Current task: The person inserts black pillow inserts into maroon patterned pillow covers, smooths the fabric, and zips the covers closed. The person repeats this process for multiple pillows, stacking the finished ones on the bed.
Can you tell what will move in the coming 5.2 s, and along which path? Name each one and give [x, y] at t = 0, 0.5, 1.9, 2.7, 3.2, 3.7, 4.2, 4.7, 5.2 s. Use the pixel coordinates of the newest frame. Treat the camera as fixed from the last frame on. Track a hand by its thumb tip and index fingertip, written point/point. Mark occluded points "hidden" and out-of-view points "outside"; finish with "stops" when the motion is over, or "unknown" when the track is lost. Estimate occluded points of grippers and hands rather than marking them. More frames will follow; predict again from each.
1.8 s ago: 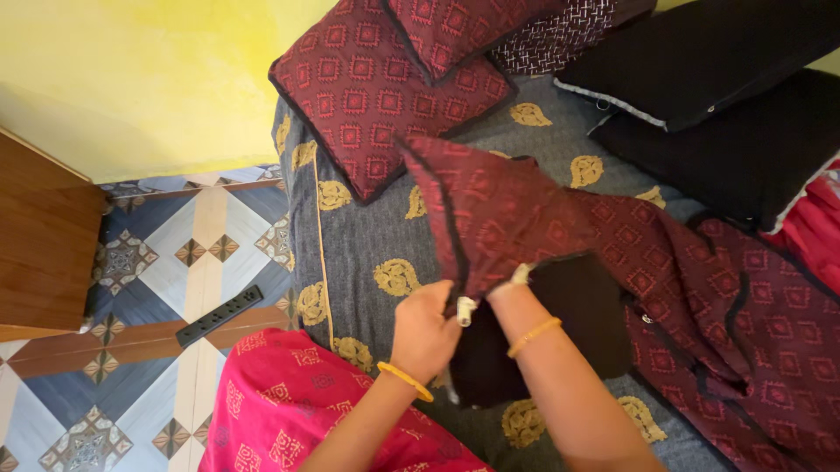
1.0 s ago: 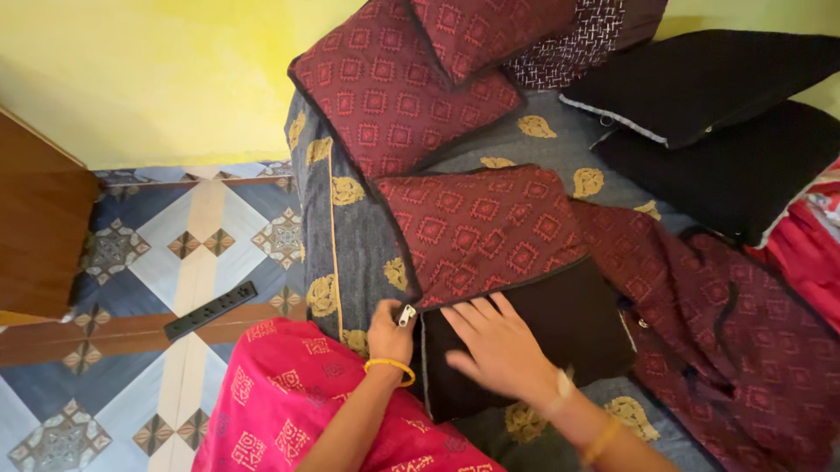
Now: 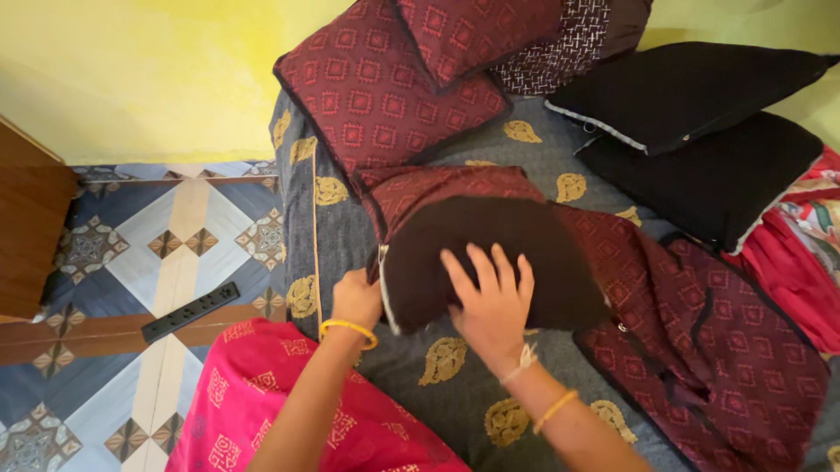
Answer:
maroon patterned pillow cover: [440, 190] [465, 207] [432, 204] [431, 219] [457, 224] [458, 204] [455, 210] [447, 218] [449, 223]
black pillow insert: [492, 262] [499, 312] [414, 363] [437, 338] [452, 336] [494, 307] [505, 294] [493, 303] [486, 312]
left hand: [388, 271]/[383, 280] [480, 264]/[470, 245] [492, 275]/[482, 271] [490, 280]/[488, 278] [368, 300]/[359, 279] [413, 257]/[403, 239] [423, 282]/[416, 269] [421, 321]/[420, 300] [472, 334]/[467, 296]
right hand: [455, 305]/[446, 257] [469, 367]/[480, 323] [406, 313]/[421, 277] [497, 273]/[517, 269] [535, 279]/[539, 263] [439, 370]/[453, 318] [431, 274]/[441, 251] [410, 330]/[412, 306] [557, 256]/[564, 237]

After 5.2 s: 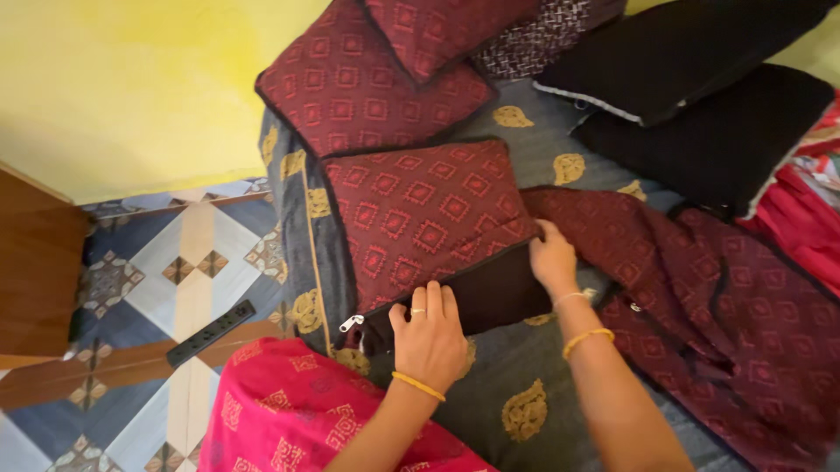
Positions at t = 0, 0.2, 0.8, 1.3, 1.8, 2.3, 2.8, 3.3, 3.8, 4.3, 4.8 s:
maroon patterned pillow cover: [427, 216] [414, 222] [400, 199] [400, 192] [413, 213] [409, 223] [401, 223] [406, 219] [406, 222] [417, 226] [407, 221]
black pillow insert: [466, 299] [428, 313] [387, 277] [392, 264] [400, 293] [412, 306] [407, 308] [424, 294] [434, 293] [447, 289] [440, 284]
left hand: [454, 322]/[446, 285] [490, 331]/[502, 294] [463, 257]/[475, 240] [467, 233]/[479, 214] [487, 269]/[490, 257] [485, 349]/[490, 331] [456, 357]/[460, 344] [364, 360]/[363, 354] [394, 349]/[391, 345] [359, 360]/[357, 355] [343, 336]/[348, 333]
right hand: [535, 236]/[540, 217] [521, 247]/[519, 227] [522, 230]/[524, 221] [515, 262]/[529, 234] [522, 302]/[525, 271] [521, 308]/[523, 284] [511, 306]/[517, 274] [540, 277]/[538, 255] [431, 364]/[423, 338] [408, 350]/[421, 335] [398, 324]/[391, 315]

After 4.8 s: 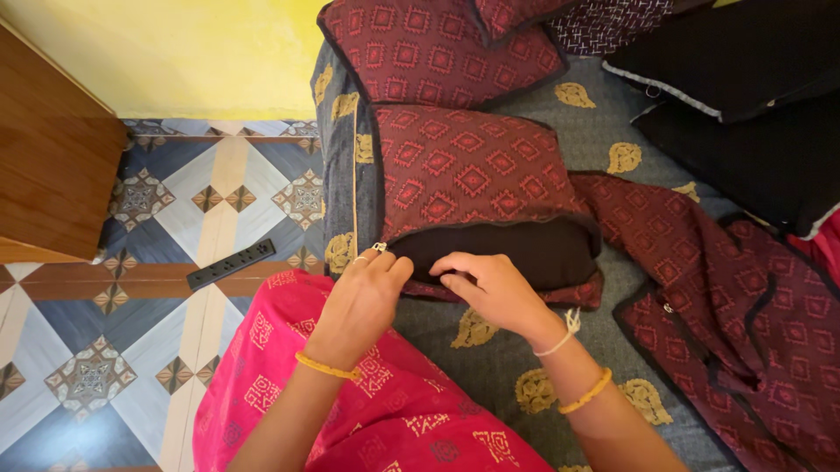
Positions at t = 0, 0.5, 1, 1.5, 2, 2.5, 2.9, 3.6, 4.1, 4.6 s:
maroon patterned pillow cover: [475, 181] [468, 186] [473, 186] [470, 196] [460, 200] [472, 190] stops
black pillow insert: [492, 252] [499, 263] [480, 265] [493, 273] [454, 284] [548, 256] [499, 264] [512, 258] stops
left hand: [393, 281]/[398, 280] [373, 285]/[381, 272] [377, 283]/[382, 272] [405, 302]/[390, 291] [520, 273]/[536, 249] [525, 264]/[547, 256] [495, 318]/[495, 308] [446, 294]/[446, 288] [377, 266]/[386, 265] [394, 276]/[397, 267]
right hand: [446, 282]/[439, 272] [436, 279]/[424, 276] [543, 312]/[537, 293] [594, 291]/[587, 283] [577, 303]/[577, 284] [609, 235]/[616, 232] [564, 277]/[562, 263] [534, 264]/[542, 258] [410, 306]/[402, 274] [406, 290]/[413, 287]

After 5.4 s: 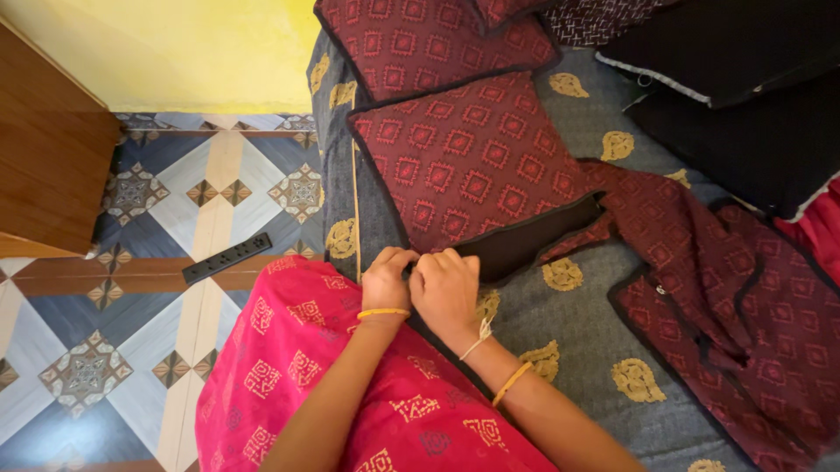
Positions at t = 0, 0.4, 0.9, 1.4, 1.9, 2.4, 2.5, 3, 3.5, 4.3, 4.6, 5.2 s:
maroon patterned pillow cover: [470, 176] [472, 172] [465, 173] [465, 162] [472, 171] [465, 177] [463, 171] [455, 169] [452, 166] [459, 146] [452, 157] [452, 186]
black pillow insert: [522, 240] [522, 240] [522, 240] [541, 211] [556, 237] [558, 244] [561, 233] [504, 262] [496, 262] [541, 216] [506, 251] [494, 274]
left hand: [412, 270]/[415, 257] [411, 264]/[408, 255] [425, 272]/[425, 253] [484, 235]/[486, 208] [507, 222]/[506, 220] [508, 228]/[505, 220] [522, 209]/[520, 200] [539, 191]/[521, 195] [514, 203]/[506, 199] [521, 197]/[507, 190] [519, 192]/[521, 181] [477, 177]/[472, 141]
right hand: [415, 268]/[424, 277] [438, 262]/[448, 272] [432, 267]/[441, 265] [499, 251]/[504, 231] [484, 240]/[477, 227] [498, 232]/[487, 226] [507, 216]/[496, 209] [509, 165]/[502, 158] [502, 149]/[497, 141] [447, 206]/[445, 189] [505, 165]/[503, 154] [495, 161]/[488, 158]

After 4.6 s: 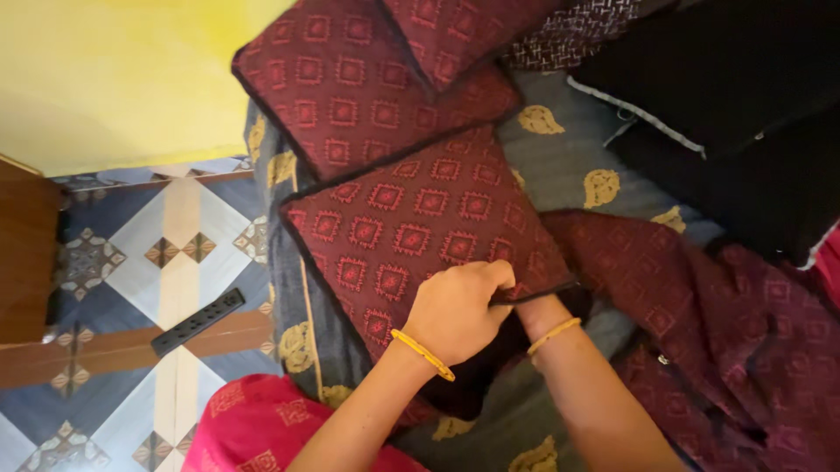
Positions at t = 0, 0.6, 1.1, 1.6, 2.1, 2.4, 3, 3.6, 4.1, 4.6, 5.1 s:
maroon patterned pillow cover: [423, 243] [428, 266] [439, 268] [446, 272] [440, 256] [442, 260] [440, 278] [441, 272] [442, 264] [438, 274] [440, 275]
black pillow insert: [496, 354] [488, 370] [486, 388] [527, 394] [557, 345] [560, 357] outside stops
left hand: [503, 303]/[506, 288] [455, 265]/[444, 221] [445, 270]/[437, 223] [465, 388]/[453, 347] [441, 364]/[442, 355] [435, 390]/[426, 369] [364, 373]/[371, 365] [394, 389]/[393, 368] [405, 395]/[402, 367] [399, 388]/[403, 376] [392, 384]/[387, 382]
right hand: [487, 236]/[484, 217] [477, 223]/[469, 213] [491, 254]/[492, 231] [483, 431]/[487, 407] [461, 338]/[467, 329] [459, 353]/[470, 341] [401, 431]/[385, 399] [401, 396]/[410, 386] [417, 383]/[419, 377] [401, 408]/[400, 412] [452, 384]/[460, 383]

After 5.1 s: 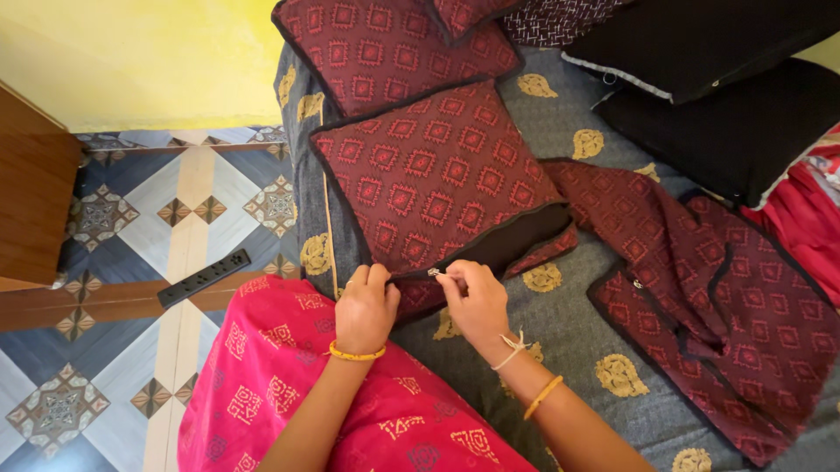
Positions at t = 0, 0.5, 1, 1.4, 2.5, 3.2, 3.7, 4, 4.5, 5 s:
maroon patterned pillow cover: [436, 186] [440, 181] [442, 189] [437, 198] [427, 192] [434, 191] [435, 191] [446, 201] [445, 202] [452, 190]
black pillow insert: [509, 239] [509, 239] [509, 239] [542, 214] [503, 232] [551, 203] [475, 210] [546, 203] [495, 229] [498, 268]
left hand: [390, 282]/[386, 279] [427, 276]/[424, 272] [432, 285]/[419, 263] [502, 243]/[500, 228] [503, 227]/[506, 226] [478, 222]/[475, 222] [429, 220]/[402, 182] [446, 228]/[415, 182] [448, 217]/[420, 175] [442, 224]/[420, 178]
right hand: [442, 277]/[448, 275] [442, 281]/[448, 284] [493, 263]/[498, 259] [506, 268]/[511, 252] [473, 188]/[476, 173] [456, 221]/[458, 196] [425, 199]/[428, 174] [461, 227]/[466, 201] [471, 196]/[478, 172] [485, 253]/[493, 225]

